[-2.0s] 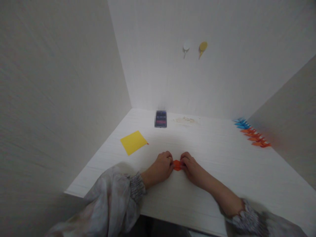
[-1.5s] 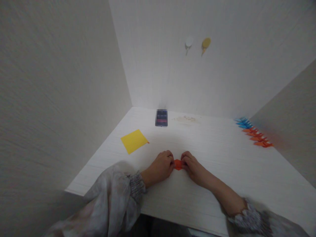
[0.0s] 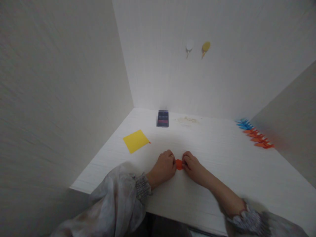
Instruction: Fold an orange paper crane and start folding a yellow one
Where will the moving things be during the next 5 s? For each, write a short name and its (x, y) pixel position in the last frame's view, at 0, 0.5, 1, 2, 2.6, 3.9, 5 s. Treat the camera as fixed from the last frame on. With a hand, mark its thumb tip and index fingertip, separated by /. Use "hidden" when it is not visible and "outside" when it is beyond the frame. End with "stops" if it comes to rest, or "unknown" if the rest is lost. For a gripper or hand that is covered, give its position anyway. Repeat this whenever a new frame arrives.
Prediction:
left hand: (175, 164)/(175, 165) (174, 165)/(175, 161) (174, 164)/(175, 160) (180, 165)/(177, 158) (177, 166)/(178, 159) (178, 167)/(176, 156) (178, 162)/(181, 162)

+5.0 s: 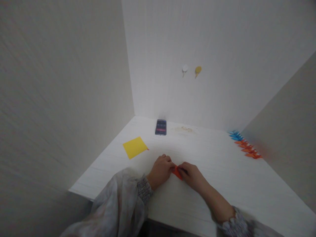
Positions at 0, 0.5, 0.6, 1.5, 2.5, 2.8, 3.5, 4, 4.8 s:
left hand: (174, 168)/(177, 168) (175, 174)/(180, 176) (175, 176)/(179, 177) (172, 175)/(178, 174) (173, 170)/(177, 172) (172, 171)/(177, 172) (175, 176)/(175, 175) (174, 175)/(177, 175) (170, 176)/(174, 177)
right hand: (180, 170)/(176, 172) (181, 174)/(175, 169) (180, 177)/(175, 169) (177, 175)/(176, 173) (177, 175)/(174, 173) (177, 174)/(173, 173) (178, 172)/(176, 173) stops

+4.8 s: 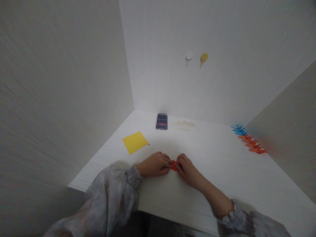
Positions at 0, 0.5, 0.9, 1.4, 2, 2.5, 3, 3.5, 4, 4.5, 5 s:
left hand: (169, 169)/(174, 171) (172, 168)/(169, 169) (172, 166)/(172, 163) (170, 165)/(171, 162) (172, 167)/(176, 166) (171, 171)/(173, 168) (172, 171)/(173, 168) (172, 171)/(173, 168) (172, 170)/(176, 166) stops
right hand: (178, 166)/(177, 167) (177, 165)/(176, 167) (177, 165)/(175, 167) (177, 166)/(175, 168) (178, 165)/(176, 167) (180, 166)/(179, 168) (178, 166)/(177, 167) (179, 166)/(178, 166) (180, 166)/(180, 166) (182, 161)/(181, 162) (178, 166)/(179, 165)

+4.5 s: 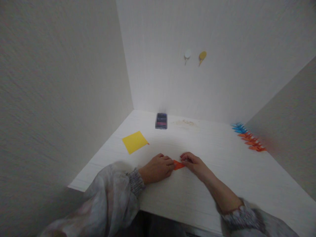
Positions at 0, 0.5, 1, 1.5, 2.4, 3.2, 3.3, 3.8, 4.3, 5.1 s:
left hand: (173, 171)/(175, 168) (174, 169)/(177, 166) (174, 169)/(176, 167) (173, 169)/(176, 167) (171, 169)/(175, 168) (174, 166)/(175, 164) (174, 166)/(173, 163) (171, 165)/(173, 161) (170, 164)/(177, 164) (174, 169)/(174, 167)
right hand: (183, 161)/(182, 161) (179, 166)/(180, 165) (181, 165)/(180, 166) (183, 165)/(183, 166) (178, 163)/(178, 161) stops

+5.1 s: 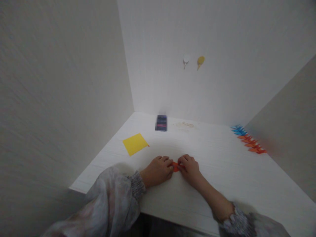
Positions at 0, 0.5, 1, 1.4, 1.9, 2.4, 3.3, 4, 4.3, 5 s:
left hand: (173, 171)/(174, 169) (173, 171)/(174, 169) (174, 171)/(174, 168) (174, 170)/(175, 168) (175, 169)/(175, 165) (173, 168)/(174, 161) (173, 170)/(174, 163) (171, 166)/(174, 166) (172, 172)/(175, 171) (172, 167)/(175, 168)
right hand: (179, 166)/(178, 164) (183, 164)/(181, 165) (180, 162)/(180, 160) (184, 161)/(180, 159) (179, 165)/(180, 164) (180, 163)/(178, 163) (180, 167)/(179, 167) (180, 166)/(177, 169) (179, 170)/(177, 172) (176, 172)/(174, 173)

